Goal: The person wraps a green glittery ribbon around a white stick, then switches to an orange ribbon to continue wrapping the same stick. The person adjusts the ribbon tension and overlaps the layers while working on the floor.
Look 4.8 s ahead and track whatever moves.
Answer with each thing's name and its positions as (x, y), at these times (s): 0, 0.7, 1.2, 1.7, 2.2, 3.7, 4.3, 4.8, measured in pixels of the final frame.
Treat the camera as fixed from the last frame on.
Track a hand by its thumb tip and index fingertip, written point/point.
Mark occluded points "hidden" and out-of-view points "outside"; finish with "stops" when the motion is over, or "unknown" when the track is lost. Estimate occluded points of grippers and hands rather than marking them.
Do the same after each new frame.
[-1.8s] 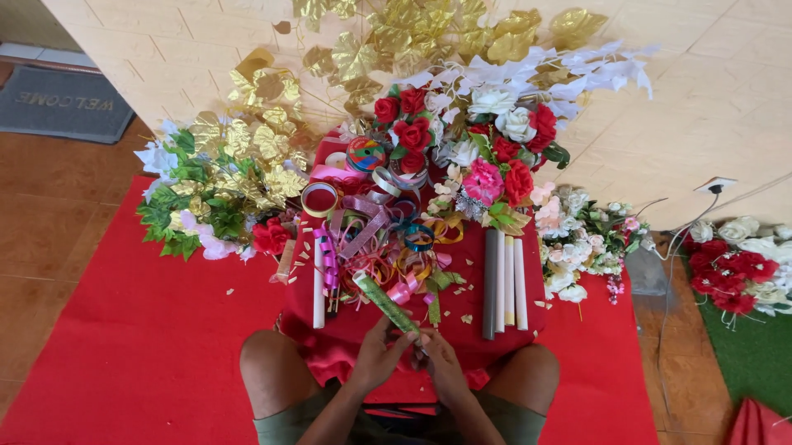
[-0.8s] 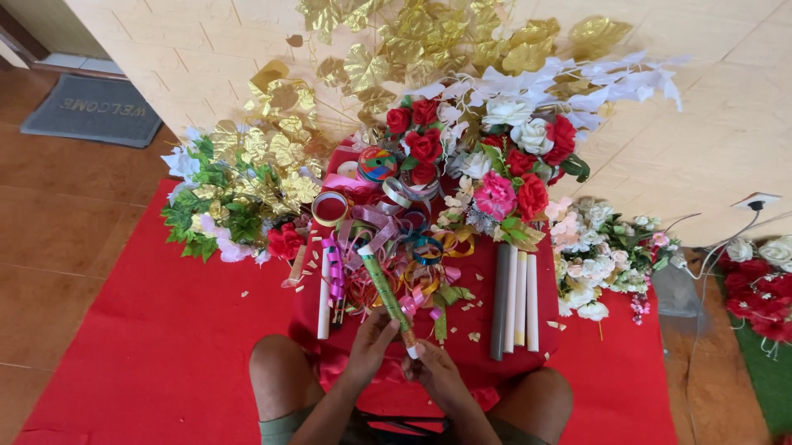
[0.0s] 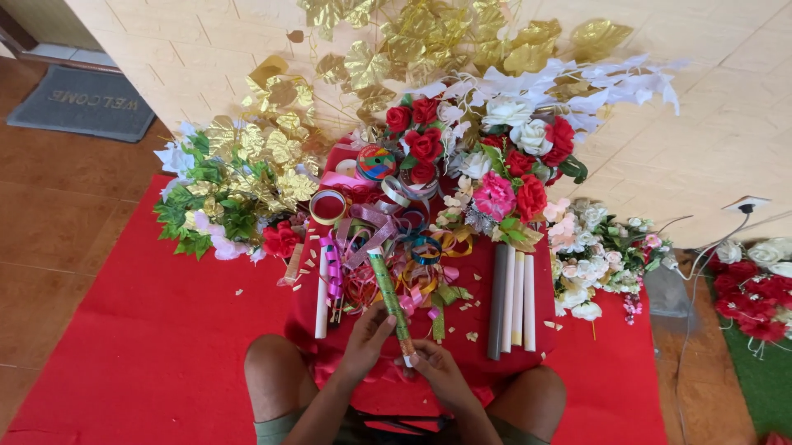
white stick wrapped in green ribbon: (392, 307) (387, 315) (359, 313) (358, 318) (389, 321) (387, 327) (425, 317) (424, 316)
green glittery ribbon piece: (453, 294) (453, 294) (453, 294) (453, 294) (453, 294) (465, 310) (459, 326) (459, 325)
left hand: (394, 318)/(402, 313) (389, 318)/(402, 310) (368, 306)/(378, 303) (372, 315)/(376, 310) (400, 327)/(407, 321) (394, 339)/(412, 327) (444, 330)/(447, 315) (443, 327)/(444, 320)
right hand: (410, 355)/(400, 346) (407, 363)/(398, 353) (416, 349)/(404, 338) (441, 321)/(433, 316) (457, 321)/(456, 315) (471, 322)/(474, 312) (469, 328)/(465, 322) (476, 327)/(471, 319)

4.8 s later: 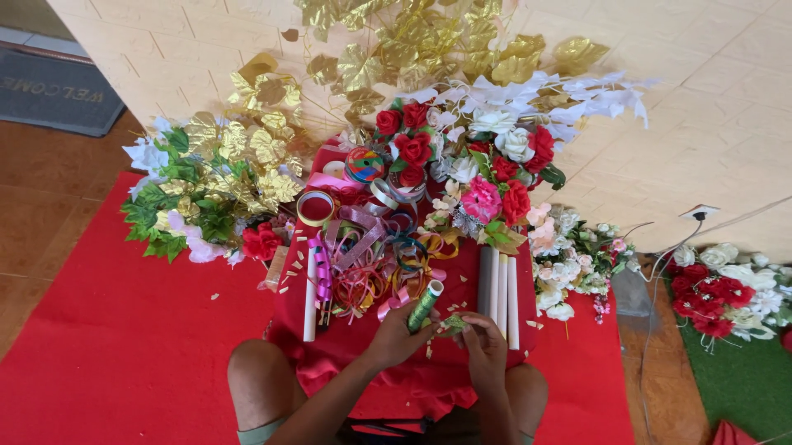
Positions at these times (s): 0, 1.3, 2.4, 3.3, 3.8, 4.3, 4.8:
white stick wrapped in green ribbon: (417, 318) (414, 317) (409, 316) (408, 316) (398, 305) (374, 291) (358, 292)
green glittery ribbon piece: (452, 325) (436, 322) (439, 330) (438, 333) (449, 328) (472, 330) (470, 331)
left hand: (436, 328)/(436, 321) (431, 329)/(435, 317) (428, 328)/(429, 320) (426, 326)/(428, 318) (417, 310)/(416, 306) (387, 294)/(389, 288) (381, 295)/(372, 284)
right hand: (467, 327)/(463, 320) (445, 326)/(440, 302) (431, 338)/(433, 329) (440, 332)/(440, 331) (452, 327)/(453, 327) (483, 322)/(484, 320) (481, 324)/(482, 322)

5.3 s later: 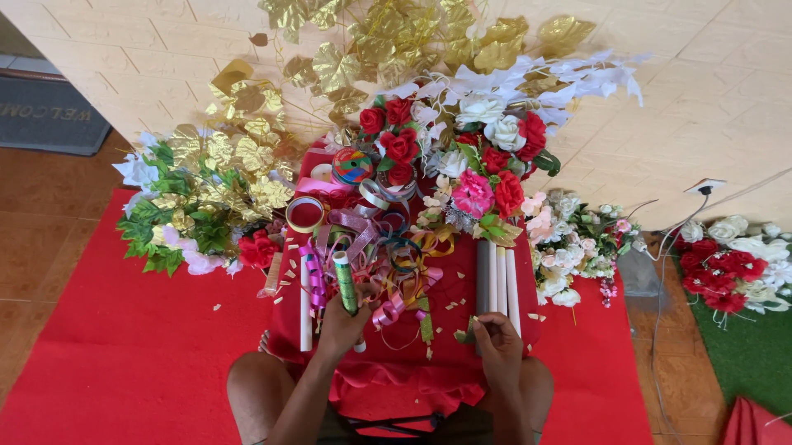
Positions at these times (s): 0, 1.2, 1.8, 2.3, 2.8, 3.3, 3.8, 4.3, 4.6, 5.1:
white stick wrapped in green ribbon: (349, 300) (383, 332) (363, 319) (377, 319) (387, 329) (379, 332) (368, 349) (371, 346) (406, 360) (409, 356)
green glittery ribbon piece: (468, 331) (419, 321) (476, 325) (468, 313) (468, 313) (468, 313) (467, 303) (458, 314) (444, 338) (445, 333)
left hand: (369, 305)/(367, 303) (413, 337)/(398, 337) (369, 307)/(387, 306) (384, 316)/(391, 305) (364, 314)/(375, 291) (365, 317)/(374, 299) (370, 322)/(379, 311) (398, 345)/(397, 329) (443, 377)/(431, 352) (435, 358)/(429, 340)
right hand: (478, 324)/(479, 321) (422, 327)/(420, 315) (486, 318)/(488, 318) (410, 354)/(404, 337) (422, 358)/(404, 373) (408, 366)/(398, 368) (448, 322)/(457, 307) (465, 323)/(467, 314) (447, 330)/(457, 333) (455, 324)/(461, 331)

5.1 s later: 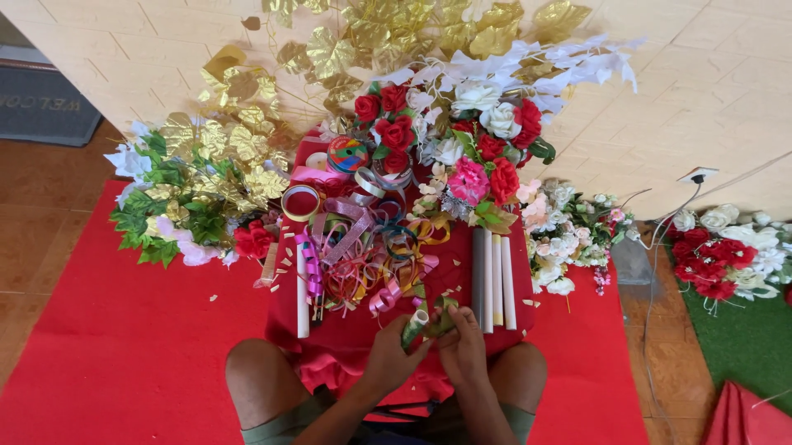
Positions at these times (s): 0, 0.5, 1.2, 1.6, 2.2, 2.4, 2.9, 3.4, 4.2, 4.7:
white stick wrapped in green ribbon: (406, 341) (388, 337) (377, 335) (373, 334) (365, 332) (361, 333) (334, 326) (370, 323) stops
green glittery ribbon piece: (442, 318) (425, 318) (453, 316) (429, 313) (425, 314) (433, 309) (455, 277) (453, 269) stops
left hand: (431, 342)/(425, 325) (419, 335)/(413, 322) (405, 336)/(403, 322) (409, 344)/(411, 322) (407, 345)/(410, 322) (401, 343)/(404, 321) (331, 303)/(344, 291) (368, 296)/(376, 292) stops
right hand: (451, 309)/(457, 316) (435, 325)/(445, 313) (459, 320)/(456, 310) (434, 328)/(429, 311) (427, 330)/(420, 311) (445, 316)/(437, 304) (450, 286)/(452, 273) (422, 313)/(425, 301) (417, 288)/(423, 280) (410, 289)/(417, 285)

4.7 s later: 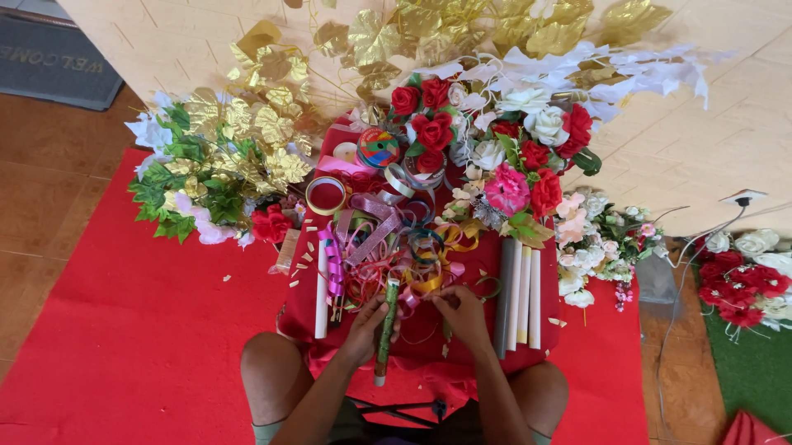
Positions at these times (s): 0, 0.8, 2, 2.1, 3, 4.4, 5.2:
white stick wrapped in green ribbon: (386, 331) (391, 333) (410, 311) (414, 323) (416, 359) (387, 360) (386, 356)
orange ribbon piece: (432, 294) (496, 305) (512, 323) (503, 325) (447, 342) (451, 327) (449, 326)
left hand: (386, 306)/(394, 300) (405, 319)/(407, 309) (437, 300)/(421, 269) (442, 316)/(439, 310) (450, 358)/(448, 353) (424, 364)/(432, 342) (420, 359)/(429, 334)
right hand: (433, 299)/(440, 294) (506, 315)/(508, 320) (524, 334)/(524, 337) (515, 337)/(516, 336) (449, 354)/(443, 342) (449, 340)/(448, 326) (449, 338)/(450, 336)

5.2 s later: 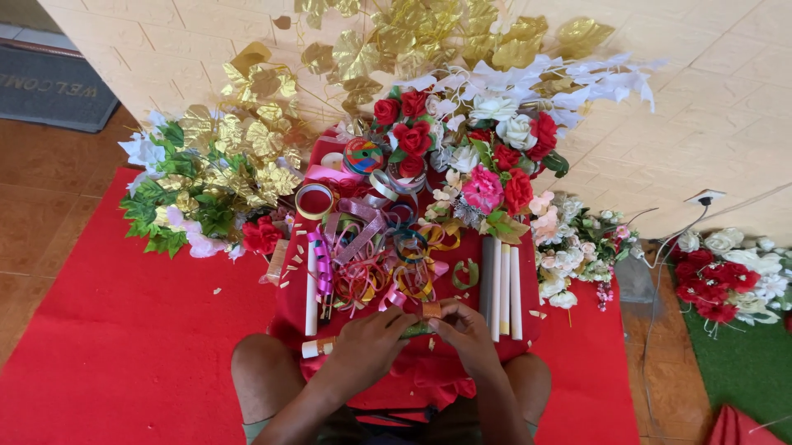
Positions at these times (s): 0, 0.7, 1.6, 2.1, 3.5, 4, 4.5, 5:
white stick wrapped in green ribbon: (372, 339) (370, 337) (368, 336) (371, 337) (378, 337) (366, 323) (372, 319) (381, 323)
left hand: (405, 340)/(413, 316) (405, 338)/(411, 313) (402, 331)/(411, 314) (400, 333)/(418, 316) (408, 339)/(420, 310) (393, 323)/(404, 292) (399, 316)/(409, 290) (414, 321)/(423, 301)
right hand: (432, 321)/(433, 319) (430, 319)/(434, 319) (426, 317)/(427, 312) (430, 315)/(437, 308) (431, 321)/(433, 292) (427, 326)/(427, 334) (432, 337)/(431, 343) (448, 334)/(442, 335)

